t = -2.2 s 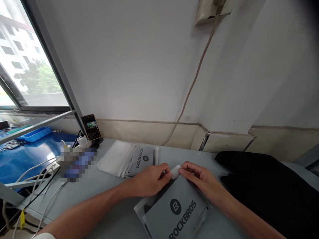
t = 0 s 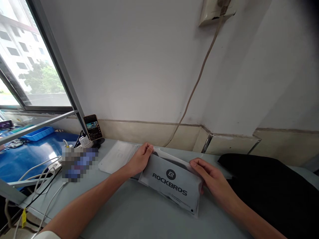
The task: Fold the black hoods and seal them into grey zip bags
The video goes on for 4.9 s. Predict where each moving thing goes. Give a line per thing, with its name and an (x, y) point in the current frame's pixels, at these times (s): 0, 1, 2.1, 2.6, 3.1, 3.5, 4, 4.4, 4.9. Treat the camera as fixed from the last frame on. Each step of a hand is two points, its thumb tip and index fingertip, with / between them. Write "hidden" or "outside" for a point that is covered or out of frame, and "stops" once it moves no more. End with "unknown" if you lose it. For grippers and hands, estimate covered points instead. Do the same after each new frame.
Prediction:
grey ROCKBROS zip bag with hood inside: (171, 181) (178, 174) (175, 183) (161, 163) (144, 159) (144, 164) stops
left hand: (153, 145)/(151, 153) (170, 163)/(169, 160) (168, 160)/(167, 169) (155, 145)/(152, 153) (141, 144)/(138, 148) (135, 148)/(135, 140) (153, 161)/(155, 151) (154, 163)/(156, 152) (154, 163)/(156, 153)
right hand: (190, 162)/(191, 172) (184, 168)/(178, 169) (185, 168)/(185, 179) (184, 169)/(185, 183) (183, 167)/(183, 180) (182, 168)/(182, 180) stops

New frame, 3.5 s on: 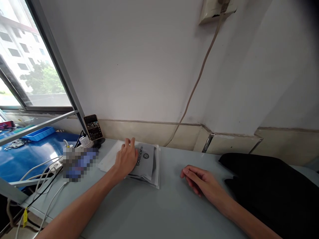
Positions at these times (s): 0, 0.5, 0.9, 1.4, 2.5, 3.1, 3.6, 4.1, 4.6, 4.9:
left hand: (136, 148)/(136, 139) (153, 160)/(156, 150) (155, 163)/(157, 151) stops

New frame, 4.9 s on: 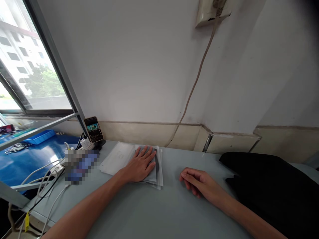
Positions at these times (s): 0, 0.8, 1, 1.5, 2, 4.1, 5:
black fabric hood: (271, 191) (271, 191) (271, 191) (271, 191) (301, 230) (243, 209) (213, 198)
left hand: (155, 164)/(157, 152) (155, 164)/(156, 159) (156, 163)/(155, 161) (155, 162)/(155, 160) (156, 161)/(157, 159) (195, 189)/(189, 176) (210, 232)/(198, 188)
right hand: (180, 171)/(182, 183) (180, 172)/(182, 183) (180, 172)/(182, 184) (198, 160)/(195, 167) (245, 156)/(244, 157) unknown

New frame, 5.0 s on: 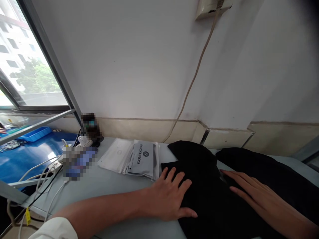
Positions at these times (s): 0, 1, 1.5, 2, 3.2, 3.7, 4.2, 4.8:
black fabric hood: (207, 189) (202, 189) (203, 191) (197, 189) (202, 185) stops
left hand: (203, 220)/(193, 181) (188, 235)/(205, 227) outside/(197, 201) (173, 150)/(174, 147) (198, 220)/(205, 197) (198, 216)/(206, 198) (196, 207)/(201, 194) (197, 212)/(201, 195)

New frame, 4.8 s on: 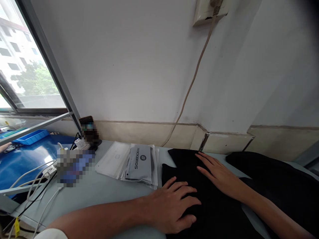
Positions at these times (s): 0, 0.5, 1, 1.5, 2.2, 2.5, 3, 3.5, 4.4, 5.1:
black fabric hood: (204, 192) (204, 192) (204, 192) (204, 192) (204, 192) (204, 192) (201, 198) (206, 189) (205, 199) (193, 181)
right hand: (198, 168)/(195, 155) (198, 168)/(194, 155) (197, 168)/(194, 155) (197, 168)/(194, 155) (197, 168)/(195, 154) (201, 160)/(198, 152) (202, 154)/(206, 157) unknown

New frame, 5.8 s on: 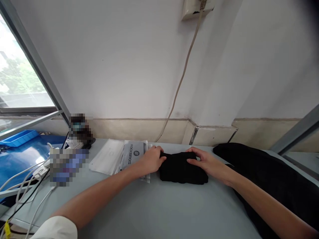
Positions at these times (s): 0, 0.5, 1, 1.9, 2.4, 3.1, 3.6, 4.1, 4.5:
black fabric hood: (182, 168) (184, 171) (183, 181) (180, 158) (184, 176) (187, 189) (192, 187) (194, 188) (195, 185)
left hand: (165, 157)/(163, 153) (172, 165)/(167, 162) (179, 172)/(172, 160) (165, 158)/(172, 156) (171, 171)/(170, 164) (136, 138)/(139, 137) (120, 151)/(117, 152) (116, 147)/(116, 150) (120, 138)/(120, 139)
right hand: (185, 159)/(186, 158) (184, 156)/(183, 155) (182, 177)/(180, 169) (198, 159)/(188, 160) (200, 180)/(194, 169) (178, 175)/(183, 171) (181, 171)/(180, 163) (182, 174)/(180, 174) (184, 168)/(182, 168)

